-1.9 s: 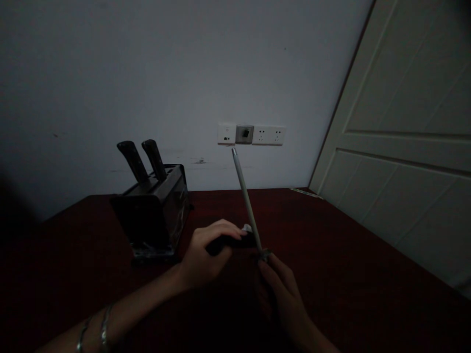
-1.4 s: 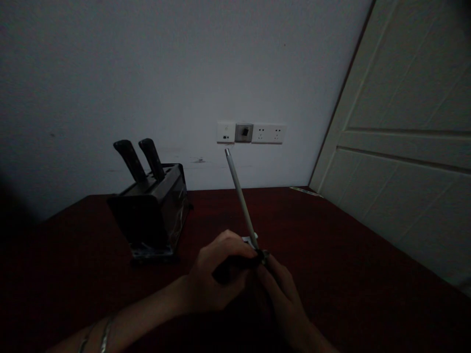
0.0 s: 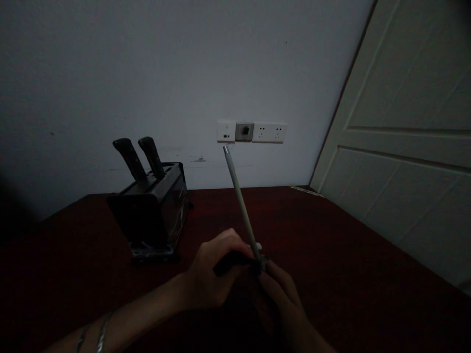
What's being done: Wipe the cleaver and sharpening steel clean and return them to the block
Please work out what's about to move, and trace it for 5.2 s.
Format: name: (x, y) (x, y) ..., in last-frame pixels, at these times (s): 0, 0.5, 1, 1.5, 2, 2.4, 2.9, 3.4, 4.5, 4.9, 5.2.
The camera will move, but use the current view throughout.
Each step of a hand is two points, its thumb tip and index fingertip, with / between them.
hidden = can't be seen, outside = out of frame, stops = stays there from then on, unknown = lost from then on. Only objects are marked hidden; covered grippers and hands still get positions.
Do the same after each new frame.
sharpening steel with black handle: (248, 223) (245, 224) (247, 222) (249, 219) (244, 226) (244, 223) (241, 210) (243, 208) (248, 204) (250, 205) (252, 204)
black and white wiping cloth: (238, 258) (233, 261) (236, 268) (232, 254) (226, 236) (227, 235) (226, 228) (224, 220) (248, 229) (243, 229) (232, 215)
left hand: (245, 266)/(254, 259) (243, 271)/(246, 268) (244, 272)/(256, 267) (238, 256)/(243, 257) (229, 233)/(231, 234) (228, 232)/(231, 233) (226, 225)/(228, 224) (224, 215)/(225, 213) (249, 233)/(253, 228) (244, 228)/(241, 225) (234, 214)/(231, 210)
right hand: (263, 276)/(254, 263) (266, 286)/(255, 268) (265, 280)/(259, 267) (260, 270)/(248, 267) (243, 264)/(250, 269) (244, 256)/(249, 265) (241, 232)/(241, 243) (250, 224)/(241, 234) (243, 238)/(249, 256) (242, 242)/(246, 252) (244, 241)/(249, 250)

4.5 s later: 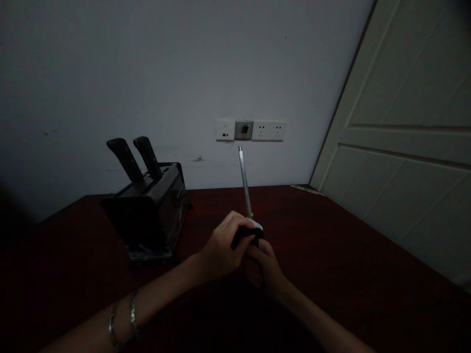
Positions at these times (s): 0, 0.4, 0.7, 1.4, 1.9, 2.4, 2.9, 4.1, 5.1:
sharpening steel with black handle: (249, 206) (251, 206) (253, 206) (247, 207) (243, 208) (245, 207) (238, 207) (245, 201) (242, 204)
black and white wiping cloth: (249, 232) (244, 232) (231, 218) (237, 230) (242, 236) (233, 230) (224, 214) (222, 211) (241, 232)
left hand: (250, 236)/(254, 231) (245, 230)/(241, 228) (234, 216)/(230, 213) (242, 226)/(237, 224) (243, 236)/(240, 230) (241, 227)/(233, 224) (228, 208)/(219, 203) (224, 208)/(218, 204) (241, 233)/(242, 232)
right hand: (243, 242)/(249, 259) (243, 246)/(246, 256) (244, 244)/(250, 253) (244, 248)/(250, 256) (239, 253)/(245, 263) (241, 254)/(248, 258) (236, 260)/(242, 261) (243, 234)/(235, 232) (248, 240)/(245, 247)

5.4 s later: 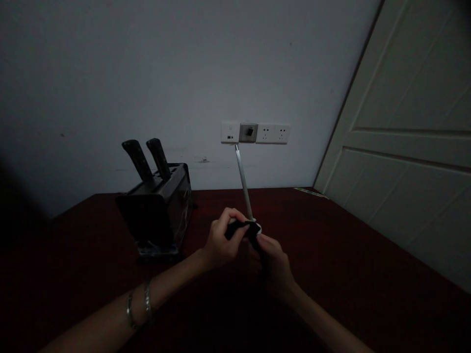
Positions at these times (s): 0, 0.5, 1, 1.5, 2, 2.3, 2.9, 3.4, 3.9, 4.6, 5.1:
black and white wiping cloth: (245, 228) (243, 229) (234, 216) (244, 227) (232, 212) (234, 215) (237, 216) (247, 221) (244, 223) (248, 226) (237, 219)
left hand: (245, 227)/(242, 224) (243, 226)/(240, 225) (235, 212)/(232, 210) (243, 223)/(243, 220) (234, 207)/(230, 203) (237, 208)/(238, 204) (240, 213)/(241, 211) (248, 227)/(249, 217) (243, 223)/(244, 220) (246, 228)/(244, 224) (238, 216)/(234, 213)
right hand: (255, 236)/(250, 245) (257, 235)/(249, 247) (261, 231)/(251, 243) (258, 234)/(248, 245) (259, 234)/(248, 241) (251, 235)/(255, 242) (252, 232)/(246, 235) (253, 230)/(251, 239) (259, 231)/(250, 239) (255, 232)/(253, 247) (258, 235)/(248, 239)

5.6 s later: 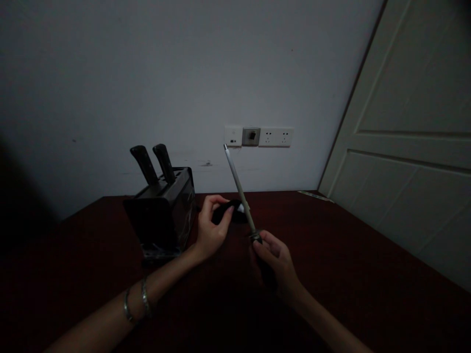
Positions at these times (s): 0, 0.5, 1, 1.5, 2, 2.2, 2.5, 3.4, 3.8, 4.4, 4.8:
sharpening steel with black handle: (246, 208) (250, 205) (251, 206) (259, 205) (256, 204) (256, 203) (254, 206) (243, 201) (235, 164) (243, 170) (218, 174)
black and white wiping cloth: (231, 211) (249, 227) (246, 229) (242, 231) (233, 254) stops
left hand: (231, 209)/(226, 204) (247, 229)/(250, 222) (245, 228)/(244, 224) (240, 223)/(237, 211) (232, 218)/(235, 205) (227, 209)/(234, 199) (266, 270)/(278, 262) (261, 304)/(274, 295) (251, 223)/(287, 204) (252, 78)/(255, 67) (225, 70)/(239, 58)
right hand: (252, 242)/(255, 247) (255, 238)/(255, 242) (258, 236)/(256, 247) (264, 234)/(257, 239) (263, 235)/(255, 240) (261, 235)/(255, 240) (261, 243)/(261, 241) (251, 232)/(242, 239) (287, 191)/(249, 228) (261, 120)/(249, 113) (208, 105)/(206, 109)

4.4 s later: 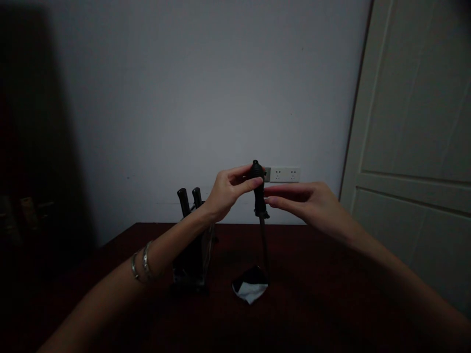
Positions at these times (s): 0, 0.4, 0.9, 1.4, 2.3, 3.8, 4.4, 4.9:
sharpening steel with black handle: (261, 221) (250, 223) (231, 186) (209, 116) (190, 143) (189, 172) (190, 183) (190, 193)
left hand: (264, 181)/(265, 169) (253, 179)/(257, 167) (163, 165)/(161, 149) (144, 236)/(143, 237) (153, 257)/(151, 253) stops
right hand: (269, 199)/(263, 190) (246, 193)/(242, 188) (224, 151)/(230, 150) (197, 79)/(211, 77) (184, 117)/(191, 115) (181, 148)/(188, 148) (184, 162)/(189, 161) (186, 175)/(191, 174)

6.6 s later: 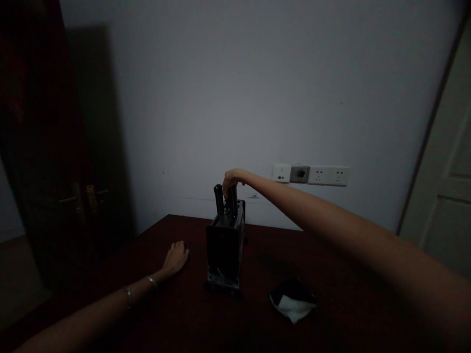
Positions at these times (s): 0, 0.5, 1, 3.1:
black and white wiping cloth: (293, 301) (293, 301) (293, 301) (333, 300)
left hand: (186, 249)/(184, 247) (187, 249)/(184, 247) (187, 249)/(184, 248) (272, 235)/(268, 232)

